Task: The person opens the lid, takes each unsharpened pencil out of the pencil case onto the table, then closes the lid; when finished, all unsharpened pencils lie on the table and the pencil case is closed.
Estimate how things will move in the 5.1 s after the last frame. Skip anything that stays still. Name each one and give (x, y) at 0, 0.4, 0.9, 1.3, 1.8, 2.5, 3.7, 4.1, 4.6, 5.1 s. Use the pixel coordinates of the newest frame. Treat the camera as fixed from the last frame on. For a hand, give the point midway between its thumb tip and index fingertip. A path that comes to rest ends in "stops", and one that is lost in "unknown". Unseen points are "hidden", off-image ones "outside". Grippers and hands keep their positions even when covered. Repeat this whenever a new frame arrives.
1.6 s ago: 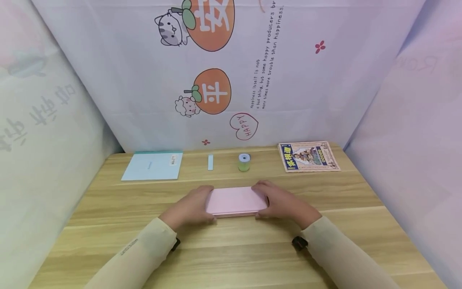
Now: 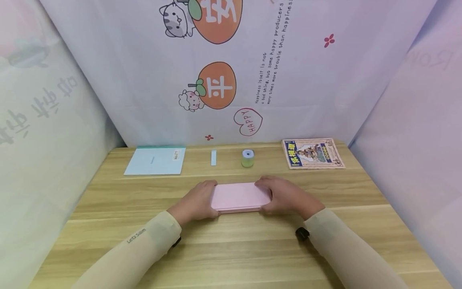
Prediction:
pink pencil case with hinged lid: (240, 197) (239, 197) (240, 197) (240, 195) (239, 188) stops
right hand: (262, 196) (262, 195) (263, 191) (266, 179) (268, 169) (270, 175) (265, 195) (263, 197) (262, 198) (267, 194)

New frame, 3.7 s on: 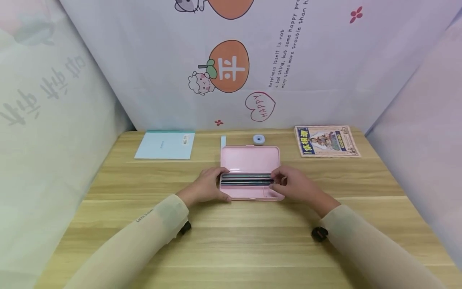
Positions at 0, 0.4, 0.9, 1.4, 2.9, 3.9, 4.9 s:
dark pencil with white eraser: hidden hidden (247, 181) (252, 179) (322, 179) (322, 186) (322, 186)
right hand: (276, 183) (273, 184) (272, 185) (278, 181) (345, 186) (330, 183) (272, 187)

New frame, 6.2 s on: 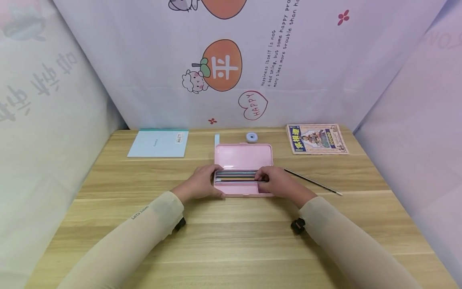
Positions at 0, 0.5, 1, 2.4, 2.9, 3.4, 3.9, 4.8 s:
dark pencil with white eraser: (244, 181) (244, 181) (245, 181) (314, 166) (312, 174) (312, 178) stops
right hand: (262, 183) (261, 184) (261, 184) (330, 174) (328, 180) (327, 181) (317, 174) (266, 181)

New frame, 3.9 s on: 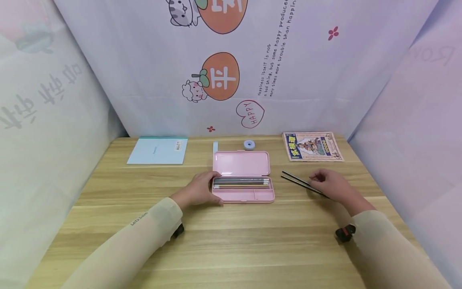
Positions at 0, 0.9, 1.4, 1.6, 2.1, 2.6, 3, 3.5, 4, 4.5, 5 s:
dark pencil with white eraser: hidden hidden hidden hidden hidden (242, 185) (242, 185) (242, 186) (244, 183) (258, 178) (295, 170)
right hand: (313, 181) (263, 188) (261, 188) (261, 187) (259, 187) (259, 188) (258, 187) (259, 189) (262, 186) (276, 183) (313, 177)

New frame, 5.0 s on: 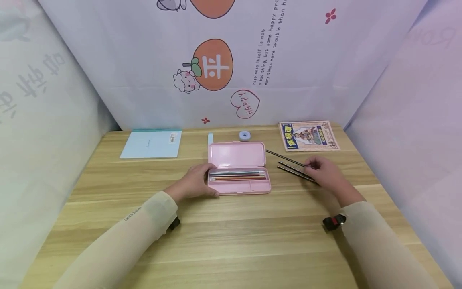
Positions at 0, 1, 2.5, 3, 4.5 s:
dark pencil with white eraser: (291, 161) (306, 172) stops
right hand: (309, 167) (322, 173) (259, 177) (258, 179) (253, 179)

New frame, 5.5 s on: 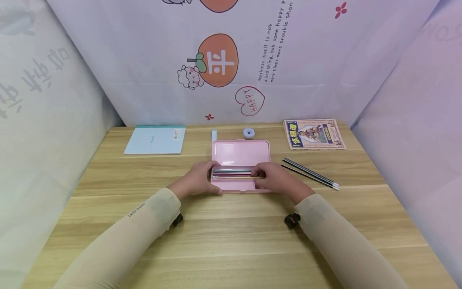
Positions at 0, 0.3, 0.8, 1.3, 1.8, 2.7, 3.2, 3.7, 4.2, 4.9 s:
yellow pencil with white eraser: (241, 177) (242, 176) (247, 172) (291, 159) (315, 164) (315, 172) stops
right hand: (258, 179) (259, 180) (265, 176) (306, 164) (326, 170) (323, 172) (301, 171) (268, 177) (262, 179) (258, 180)

